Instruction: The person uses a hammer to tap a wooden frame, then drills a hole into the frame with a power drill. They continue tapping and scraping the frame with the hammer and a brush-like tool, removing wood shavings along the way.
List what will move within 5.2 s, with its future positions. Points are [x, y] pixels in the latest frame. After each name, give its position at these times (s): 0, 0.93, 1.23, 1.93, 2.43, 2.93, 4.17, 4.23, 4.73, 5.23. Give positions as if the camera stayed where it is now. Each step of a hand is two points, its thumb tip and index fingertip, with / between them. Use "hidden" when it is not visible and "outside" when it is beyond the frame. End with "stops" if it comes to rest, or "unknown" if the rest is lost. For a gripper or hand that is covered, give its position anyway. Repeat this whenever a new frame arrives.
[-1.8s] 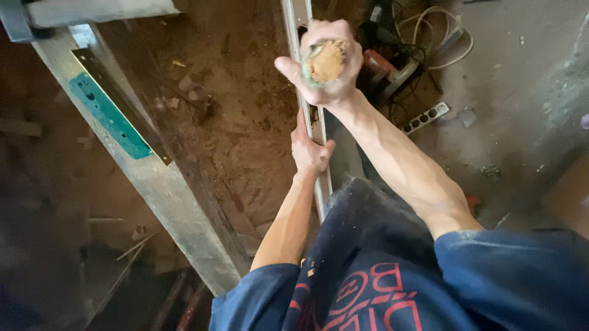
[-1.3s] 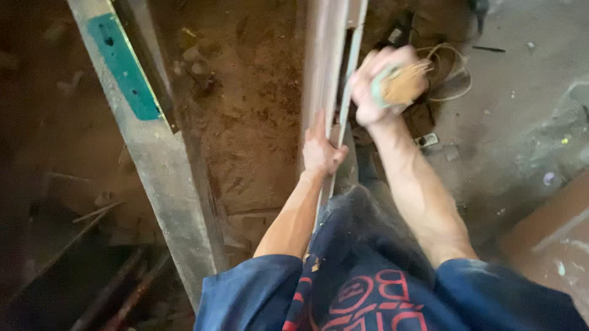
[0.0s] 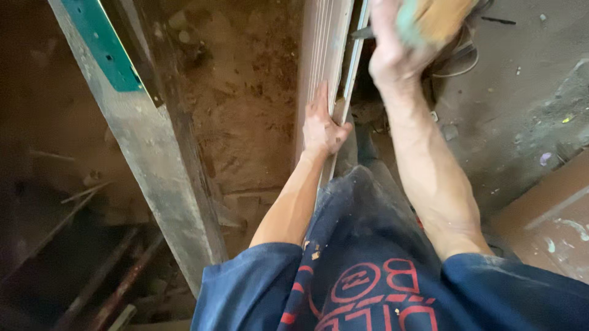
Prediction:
chisel with green-wrapped wooden handle: [412, 23] [397, 27] [393, 28] [373, 69] [382, 49] [357, 67] [351, 65] [359, 64] [397, 45] [361, 151]
left hand: [347, 127]/[321, 81] [350, 130]/[323, 84] [346, 130]/[319, 85] [343, 132]/[316, 87] [345, 130]/[319, 85] [338, 132]/[317, 94] [341, 135]/[316, 90] stops

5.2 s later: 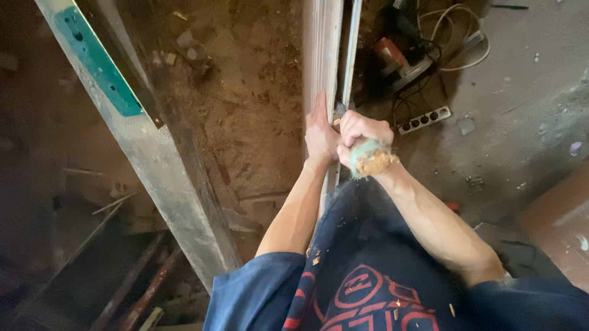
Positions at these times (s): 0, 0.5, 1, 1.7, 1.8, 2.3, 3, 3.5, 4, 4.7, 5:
chisel with green-wrapped wooden handle: [365, 152] [345, 160] [339, 166] [344, 140] [345, 143] [344, 157] [366, 110] [364, 125] [358, 140] [359, 47] [374, 64]
left hand: [343, 123]/[319, 90] [326, 119]/[313, 91] [328, 122]/[311, 93] [340, 122]/[312, 86] [333, 122]/[311, 88] [331, 122]/[313, 92] [339, 132]/[309, 90] [344, 132]/[318, 94] [347, 133]/[318, 92] [335, 141]/[309, 98] [337, 138]/[310, 97]
right hand: [338, 142]/[352, 143] [325, 143]/[334, 152] [317, 148]/[327, 153] [322, 124]/[333, 125] [319, 130]/[330, 132] [322, 140]/[328, 138] [333, 87]/[343, 104] [327, 113]/[340, 116] [345, 115]/[349, 127] [370, 8]/[372, 24] [344, 46]/[352, 57]

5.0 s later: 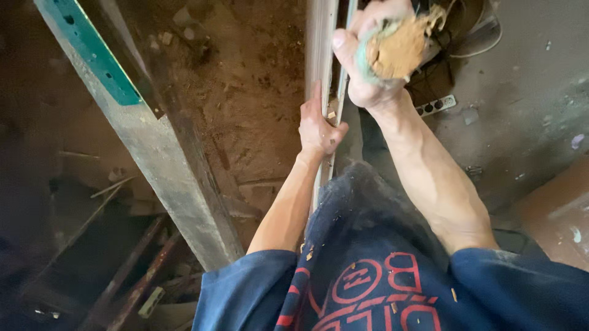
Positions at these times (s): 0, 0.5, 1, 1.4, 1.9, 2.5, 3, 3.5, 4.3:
chisel with green-wrapped wooden handle: [388, 51] [379, 25] [425, 11] [361, 100] [366, 55] [365, 74] [343, 27] [357, 45] [349, 21]
right hand: [358, 30]/[365, 42] [351, 30]/[353, 40] outside [335, 63]/[342, 77] outside/[380, 10] [340, 53]/[350, 61] [325, 24]/[335, 29] [379, 8]/[386, 24] [331, 22]/[345, 34]

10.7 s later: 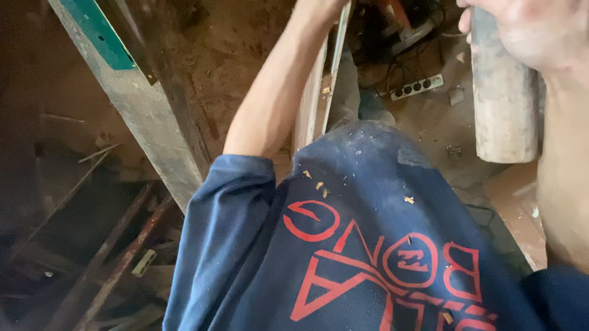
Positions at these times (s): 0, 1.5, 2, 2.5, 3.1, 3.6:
chisel with green-wrapped wooden handle: hidden hidden outside [351, 33] [348, 84] [353, 91]
hammer with wooden handle: [502, 64] hidden [500, 69] [471, 83] [379, 143] [363, 142]

